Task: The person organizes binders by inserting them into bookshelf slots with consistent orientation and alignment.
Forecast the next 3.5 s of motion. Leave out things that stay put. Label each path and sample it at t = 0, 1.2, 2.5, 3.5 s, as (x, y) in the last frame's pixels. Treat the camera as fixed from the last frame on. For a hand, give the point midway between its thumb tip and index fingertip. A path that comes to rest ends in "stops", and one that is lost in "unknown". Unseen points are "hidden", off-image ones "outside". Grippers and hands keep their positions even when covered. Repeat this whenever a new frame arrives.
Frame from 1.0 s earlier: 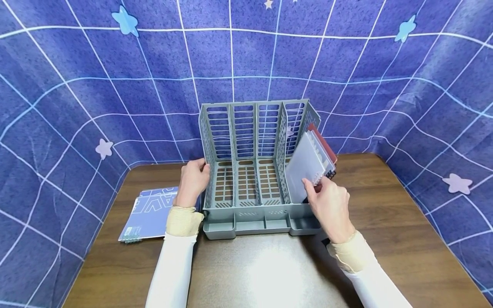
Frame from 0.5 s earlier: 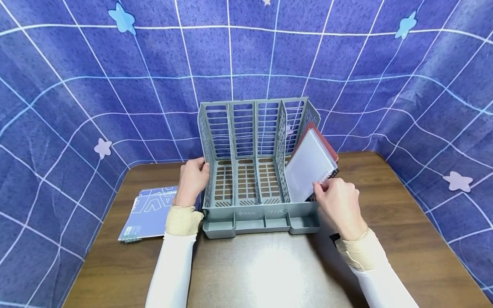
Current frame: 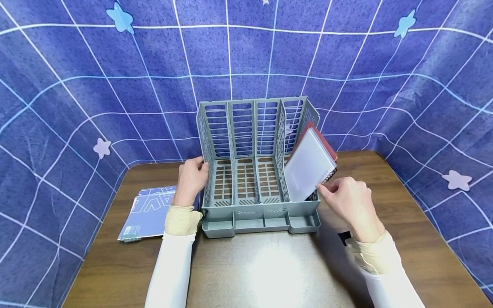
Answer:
light blue notebook with teal rings: (153, 214) (153, 214) (157, 213) (161, 209)
left hand: (202, 166) (196, 152) (179, 226) (165, 215)
right hand: (316, 190) (314, 195) (300, 220) (300, 219)

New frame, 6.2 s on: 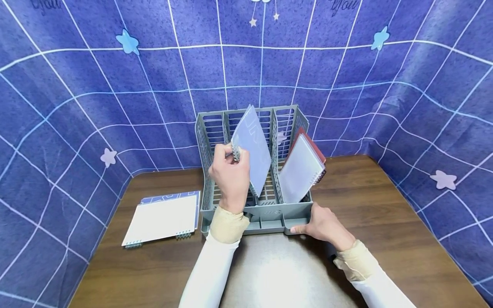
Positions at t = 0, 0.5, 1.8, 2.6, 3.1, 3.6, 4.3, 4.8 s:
light blue notebook with teal rings: (253, 151) (262, 158) (268, 155) (277, 159) (274, 161) (273, 166) stops
left hand: (233, 152) (246, 157) (258, 167) (281, 174) (282, 176) (279, 175) (218, 168) (176, 204)

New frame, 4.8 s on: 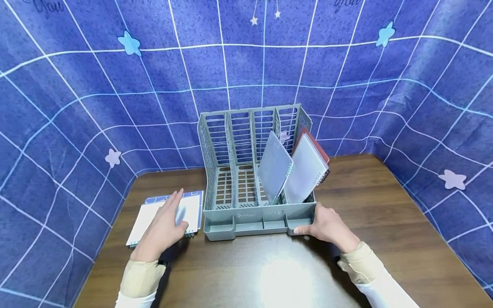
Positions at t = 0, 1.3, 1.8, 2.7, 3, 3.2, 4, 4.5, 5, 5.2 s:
white notebook with bold lettered cover: (154, 216) (163, 213) (163, 206) (163, 192) (157, 187) (162, 190) (179, 160) (222, 152) (256, 149) (264, 150)
left hand: (178, 204) (179, 223) (169, 214) (151, 198) (143, 191) (142, 187) (155, 178) (194, 162) (231, 155) (239, 154)

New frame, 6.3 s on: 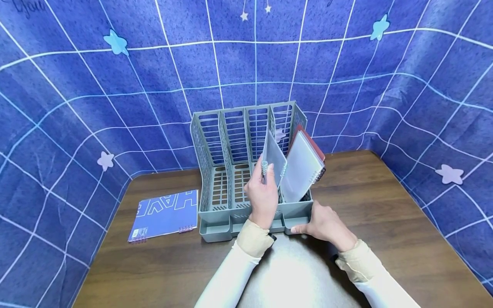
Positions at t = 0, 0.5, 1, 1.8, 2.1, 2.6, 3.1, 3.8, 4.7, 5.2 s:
white notebook with bold lettered cover: (267, 157) (269, 156) (269, 160) (269, 159) (270, 169) stops
left hand: (262, 160) (266, 162) (274, 163) (277, 164) (275, 162) (230, 164) (180, 183) (190, 221) (184, 222) (181, 221)

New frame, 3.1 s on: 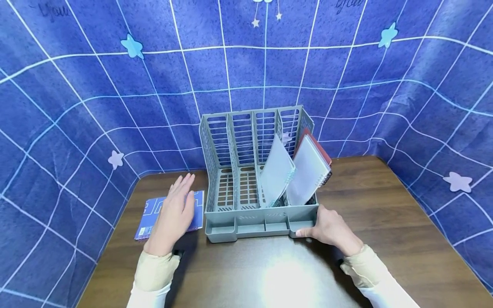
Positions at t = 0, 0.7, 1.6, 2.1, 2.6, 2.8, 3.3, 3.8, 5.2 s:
blue notebook with purple rings: (157, 215) (168, 214) (169, 213) (170, 210) (176, 195) (164, 190) (164, 198) (163, 187) (257, 159)
left hand: (188, 183) (196, 221) (190, 222) (187, 220) (165, 202) (154, 196) (134, 192) (127, 189) (216, 160)

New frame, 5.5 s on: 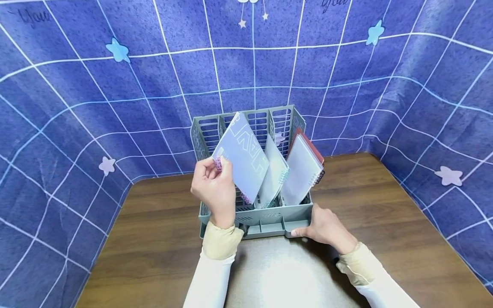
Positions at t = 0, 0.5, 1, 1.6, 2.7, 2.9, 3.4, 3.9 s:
blue notebook with purple rings: (241, 157) (254, 158) (266, 158) (268, 160) (272, 164) (272, 164) (270, 168) (266, 172)
left hand: (217, 158) (241, 158) (261, 163) (270, 168) (278, 175) (278, 175) (269, 172) (227, 172)
right hand: (296, 223) (296, 223) (296, 222) (296, 223) (296, 222) (296, 222) (295, 223) (309, 204)

